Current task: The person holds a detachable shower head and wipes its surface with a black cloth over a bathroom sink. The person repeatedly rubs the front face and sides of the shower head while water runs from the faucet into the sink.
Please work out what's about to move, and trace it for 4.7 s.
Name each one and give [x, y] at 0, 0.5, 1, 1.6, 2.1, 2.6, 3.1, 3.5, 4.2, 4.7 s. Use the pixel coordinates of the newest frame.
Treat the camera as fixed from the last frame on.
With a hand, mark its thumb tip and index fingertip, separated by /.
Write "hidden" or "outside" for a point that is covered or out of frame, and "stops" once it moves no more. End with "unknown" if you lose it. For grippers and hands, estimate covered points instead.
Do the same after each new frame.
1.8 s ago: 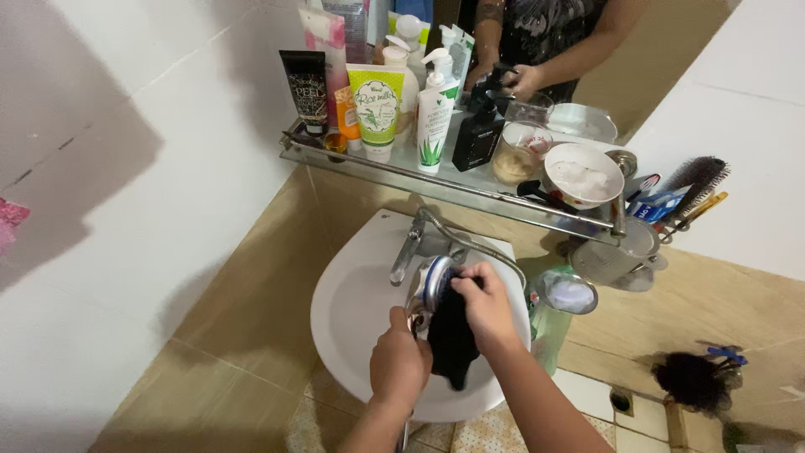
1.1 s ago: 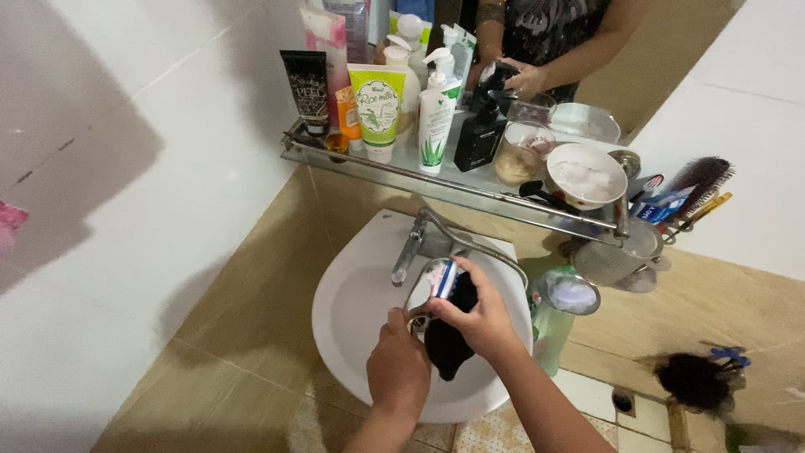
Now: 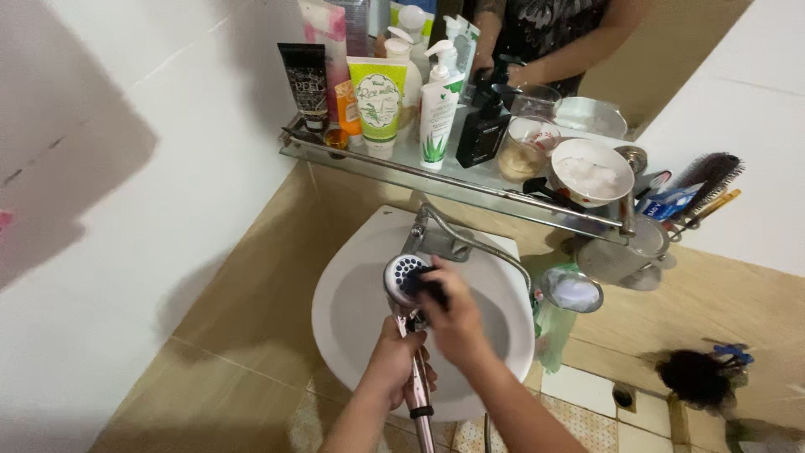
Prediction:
chrome handheld shower head: [404, 306] [406, 298] [404, 299] [426, 300] [433, 298] [431, 297] [408, 293] [414, 301] [407, 307] [409, 307]
black cloth: [428, 289] [423, 311] [424, 306] [461, 264] [417, 311] [460, 264] [416, 248] [450, 291] [430, 299] [447, 316]
left hand: [421, 332]/[413, 324] [417, 329]/[410, 318] [417, 332]/[411, 322] [442, 353]/[417, 296] [447, 355]/[415, 305] [459, 349]/[420, 303] [421, 341]/[402, 324] [415, 351]/[401, 328] [420, 354]/[401, 329] [414, 357]/[400, 337]
right hand: [423, 297]/[428, 280] [421, 301]/[423, 279] [422, 295]/[420, 270] [445, 249]/[447, 246] [452, 248]/[448, 256] [447, 250]/[449, 243] [423, 256]/[429, 233] [457, 243]/[460, 241] [434, 290]/[438, 261] [441, 289]/[439, 266]

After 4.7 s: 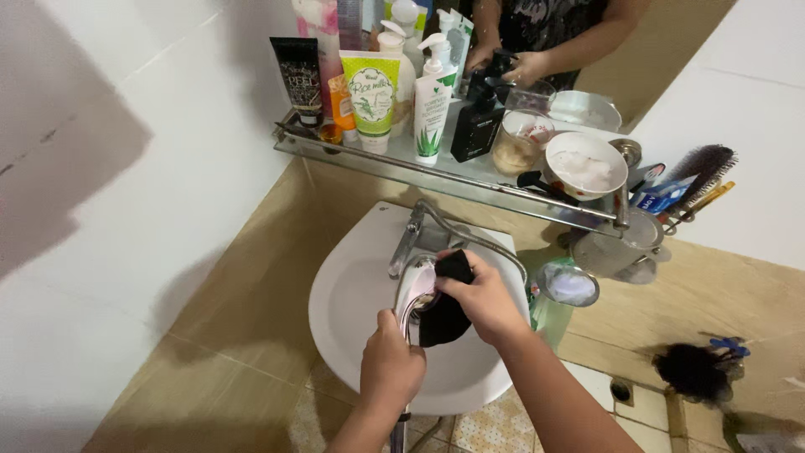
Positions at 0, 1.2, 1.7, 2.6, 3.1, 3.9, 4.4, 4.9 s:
chrome handheld shower head: [407, 301] [407, 295] [406, 291] [413, 283] [415, 284] [415, 286] [417, 286] [418, 292]
black cloth: [445, 310] [448, 297] [443, 286] [445, 308] [451, 311] [452, 312] [454, 318] [456, 320]
left hand: [412, 350]/[398, 330] [424, 335]/[420, 315] [421, 317]/[419, 321] [421, 339]/[404, 320] [419, 339]/[402, 321] [423, 339]/[403, 320] [422, 345]/[403, 321] [418, 348]/[401, 322]
right hand: [439, 283]/[437, 260] [439, 276]/[445, 244] [423, 298]/[437, 246] [442, 292]/[446, 288] [445, 290]/[450, 285] [447, 289]/[448, 287] [454, 278]/[452, 290] [459, 273]/[452, 277]

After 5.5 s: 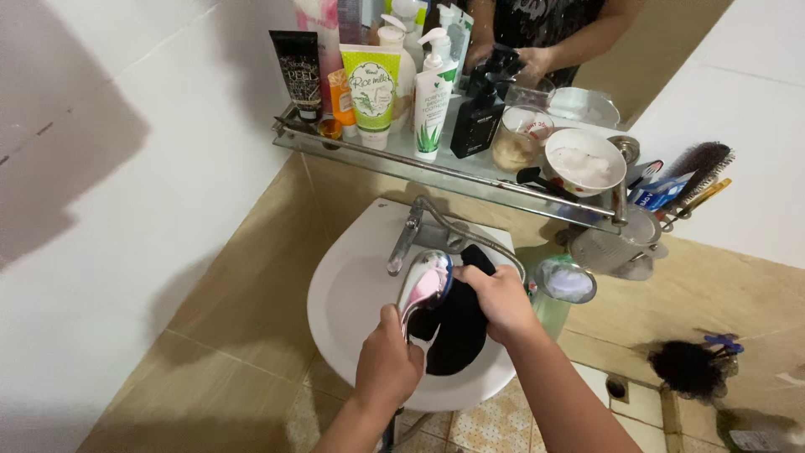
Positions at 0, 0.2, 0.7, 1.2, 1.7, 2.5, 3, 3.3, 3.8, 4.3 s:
chrome handheld shower head: [414, 297] [412, 302] [432, 295] [434, 291] [417, 306] [412, 292] [363, 259] [394, 253] [362, 237] [341, 213]
black cloth: [458, 321] [458, 321] [477, 257] [476, 252] [460, 303] [437, 270] [411, 335] [424, 303] [437, 351] [436, 346]
left hand: [411, 347]/[398, 323] [412, 349]/[399, 323] [445, 348]/[426, 320] [452, 344]/[434, 318] [423, 351]/[432, 333] [431, 333]/[426, 313] [358, 271]/[379, 263] [389, 268]/[415, 260] [376, 237]/[378, 246] [385, 239]/[394, 258]
right hand: [459, 270]/[455, 276] [457, 261]/[450, 275] [453, 252]/[455, 242] [456, 250]/[460, 235] [466, 231]/[463, 227] [436, 269]/[446, 263] [404, 337]/[419, 298] [406, 308]/[436, 256] [417, 338]/[433, 275] [419, 338]/[429, 274]

